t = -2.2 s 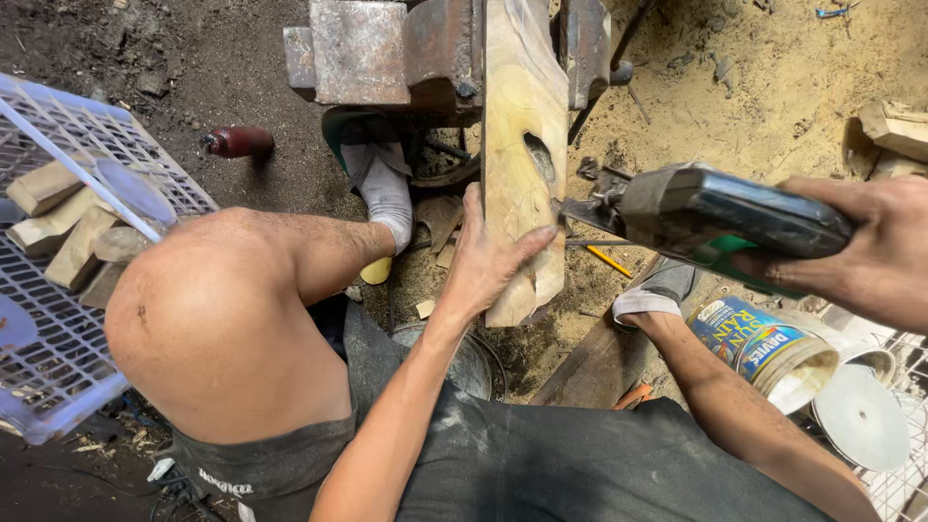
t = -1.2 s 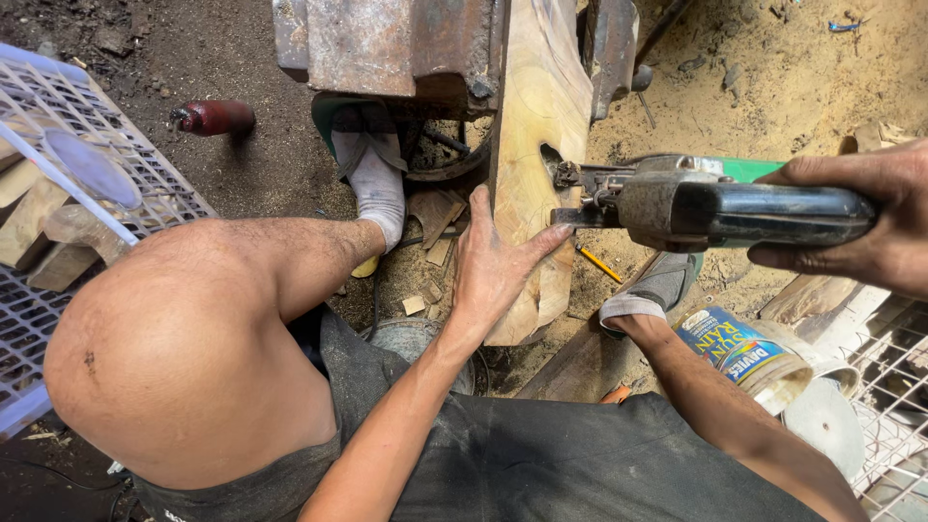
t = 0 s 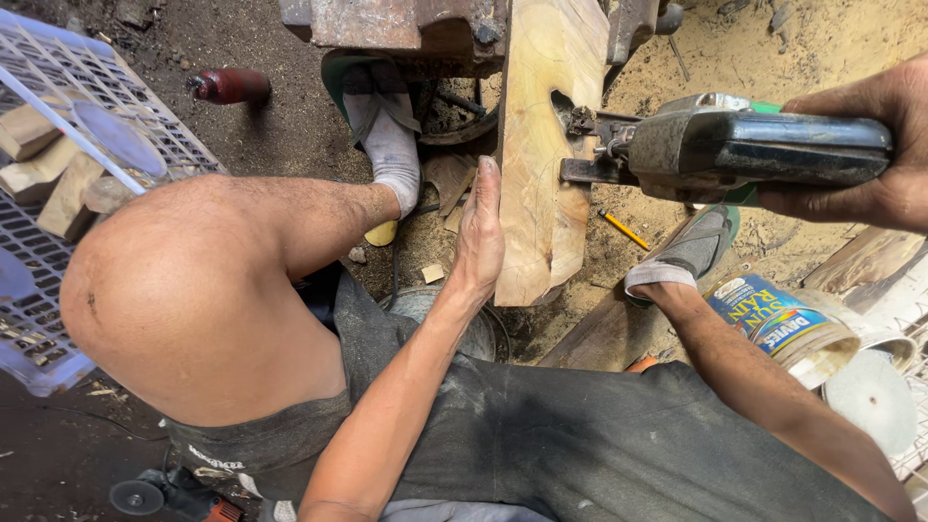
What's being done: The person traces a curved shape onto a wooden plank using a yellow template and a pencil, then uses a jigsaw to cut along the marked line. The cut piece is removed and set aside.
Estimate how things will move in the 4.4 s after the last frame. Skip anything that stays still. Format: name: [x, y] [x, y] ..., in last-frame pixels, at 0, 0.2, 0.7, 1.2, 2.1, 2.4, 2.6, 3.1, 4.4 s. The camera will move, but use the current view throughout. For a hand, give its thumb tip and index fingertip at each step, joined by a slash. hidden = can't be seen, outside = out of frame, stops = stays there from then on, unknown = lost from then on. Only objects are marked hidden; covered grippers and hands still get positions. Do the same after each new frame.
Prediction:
green and black jigsaw: [718, 148] [708, 157] [725, 325] [601, 402] [601, 404] [603, 401] [598, 405] [607, 397] [593, 401]
left hand: [482, 168]/[493, 157] [482, 165]/[512, 156] [471, 230]/[480, 225] [484, 288]/[481, 259] [494, 293]/[503, 287] [492, 294]/[508, 306] stops
right hand: [774, 212]/[759, 159] [765, 222]/[756, 161] [726, 372]/[756, 366] [609, 472]/[635, 449] [607, 457]/[620, 408] [616, 464]/[621, 406] [612, 464]/[623, 407] [619, 461]/[627, 447] [591, 456]/[610, 446]

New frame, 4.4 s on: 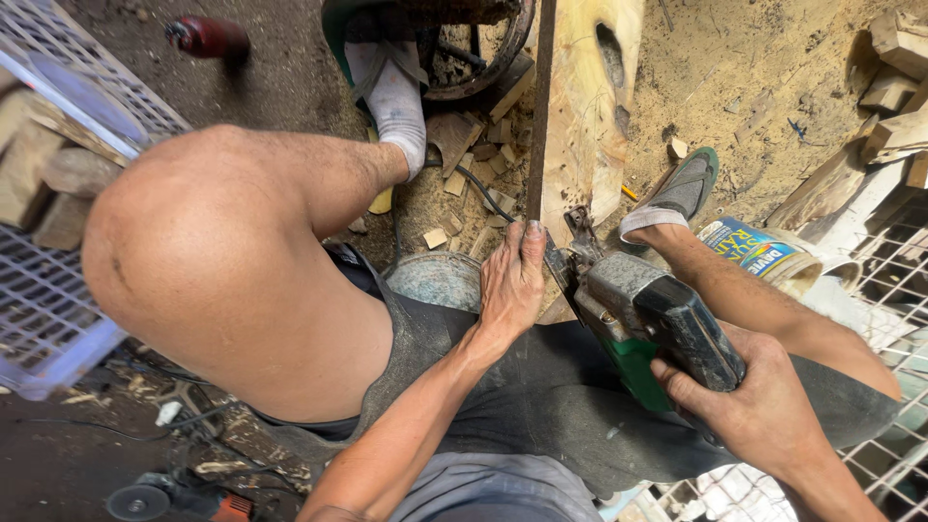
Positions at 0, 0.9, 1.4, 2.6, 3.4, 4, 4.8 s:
left hand: [531, 229]/[536, 244] [529, 217]/[534, 214] [536, 219]/[541, 230] [529, 225]/[539, 244] stops

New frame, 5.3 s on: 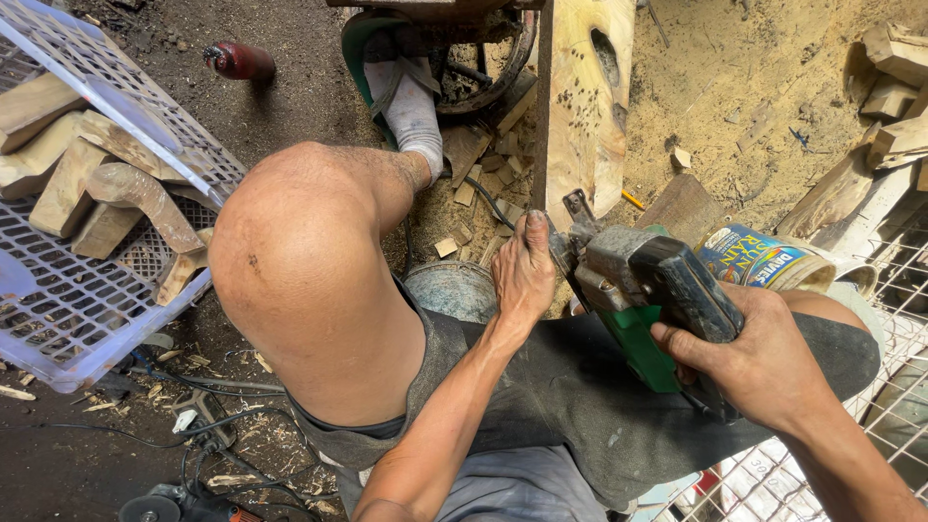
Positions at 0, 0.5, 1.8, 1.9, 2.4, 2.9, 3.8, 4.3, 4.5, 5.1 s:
green and black jigsaw: [650, 297] [649, 298] [648, 297] [648, 298] [647, 296] [647, 299] [638, 301] [639, 304] [632, 306] [641, 293]
left hand: [535, 218]/[544, 240] [535, 220]/[545, 247] [524, 219]/[546, 219] [528, 222]/[558, 222] [539, 228]/[553, 225] [538, 230]/[549, 222] [535, 232]/[548, 228] [533, 231]/[553, 229] [526, 233]/[547, 226] [557, 227]/[551, 218]
right hand: [659, 332]/[676, 336] [661, 332]/[677, 333] [657, 329]/[672, 329] [657, 329]/[670, 328] [661, 332]/[674, 331] [659, 335]/[673, 337] [656, 339]/[666, 338] [652, 337]/[665, 339] [645, 337]/[659, 335] [624, 329]/[641, 330]

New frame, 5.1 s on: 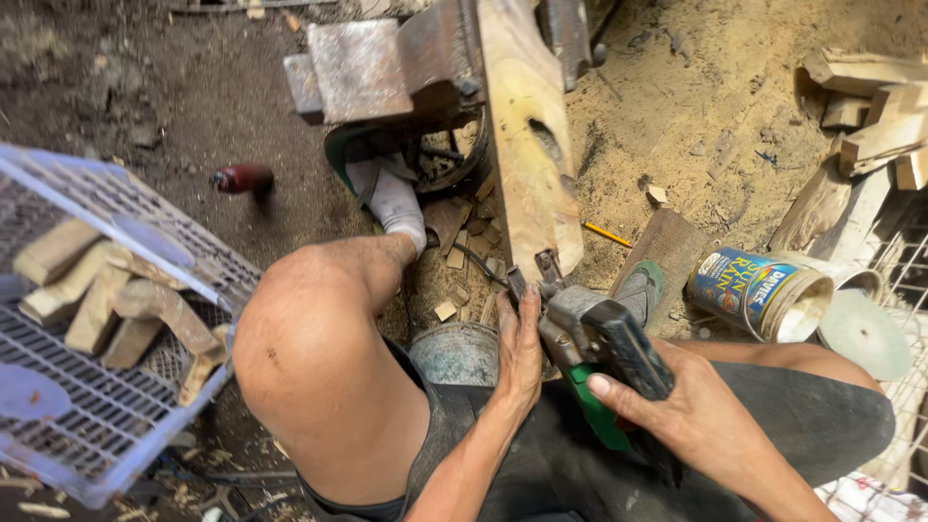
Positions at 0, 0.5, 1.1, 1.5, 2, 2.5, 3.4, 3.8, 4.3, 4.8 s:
green and black jigsaw: [597, 348] [627, 337] [665, 213] [612, 203] [613, 192] [613, 192] [613, 192] [613, 192] [609, 215] [633, 199]
long wooden plank with knot hole: [525, 130] [525, 130] [515, 98] [505, 99] [508, 84] [512, 85] [516, 100] [525, 84] [532, 125] [532, 125]
metal vise handle bar: [602, 29] [602, 29] [602, 29] [602, 29] [602, 29] [586, 43] [597, 62] [599, 40] [592, 50] [592, 50]
left hand: [523, 291]/[525, 277] [568, 318]/[607, 327] [508, 205]/[489, 215] [518, 204]/[497, 217] [531, 201]/[506, 218] [523, 199]/[494, 219] [525, 179]/[487, 200] [530, 198]/[485, 210] [518, 204]/[475, 224] [490, 222]/[477, 223]
right hand: [592, 383]/[614, 379] [633, 391]/[650, 360] [678, 227]/[670, 223] [633, 229]/[620, 222] [582, 155]/[573, 171] [533, 133]/[529, 150] [541, 137]/[537, 133] [562, 148]/[574, 143] [610, 235]/[595, 250] [653, 206]/[645, 206]

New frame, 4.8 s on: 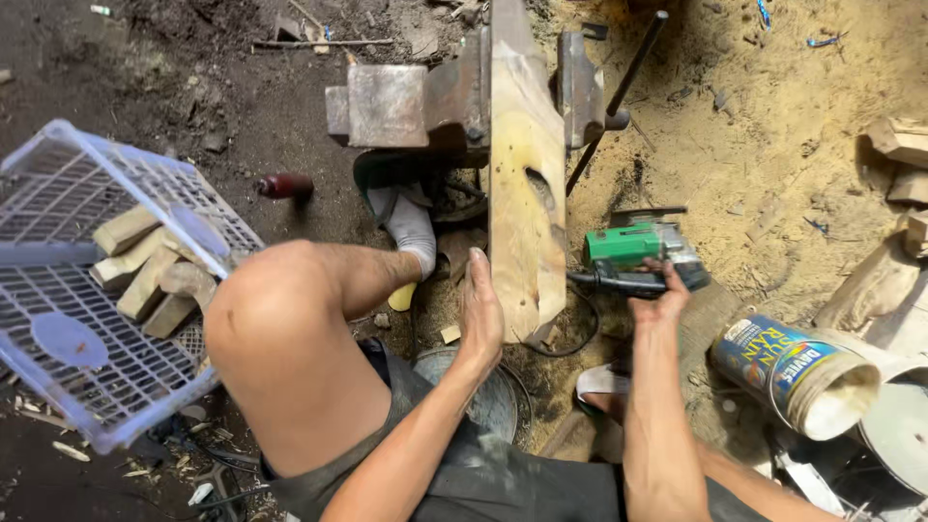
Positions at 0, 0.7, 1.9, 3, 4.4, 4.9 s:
green and black jigsaw: [641, 254] [583, 444] [566, 411] [555, 398] [547, 395] [544, 400]
left hand: [475, 258]/[474, 256] [480, 319]/[492, 303] [500, 327]/[510, 316] stops
right hand: [669, 263]/[661, 262] [622, 465]/[640, 456] [598, 442]/[626, 447] [594, 434]/[613, 441] [584, 441]/[602, 438] [577, 440]/[588, 443]

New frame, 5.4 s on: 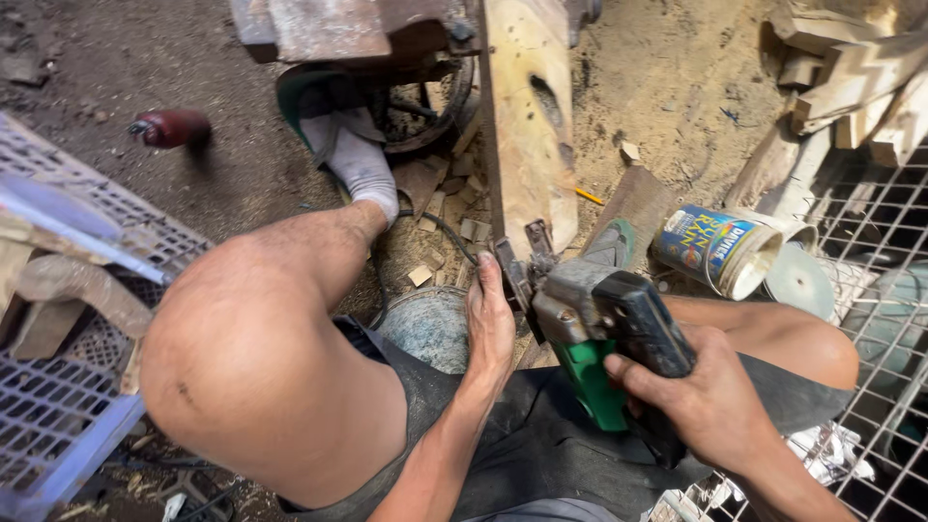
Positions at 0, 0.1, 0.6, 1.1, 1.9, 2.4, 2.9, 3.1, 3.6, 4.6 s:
left hand: [483, 258]/[516, 258] [481, 258]/[520, 259] [494, 264]/[511, 266] [501, 266]/[516, 261] [501, 269]/[517, 271] stops
right hand: [611, 364]/[623, 372] [614, 366]/[628, 372] [616, 365]/[632, 375] [644, 370]/[649, 349] [620, 368]/[632, 378] [619, 373]/[629, 383] [618, 372]/[624, 381] [617, 373]/[624, 384] [615, 374]/[620, 383] [610, 372]/[611, 377]

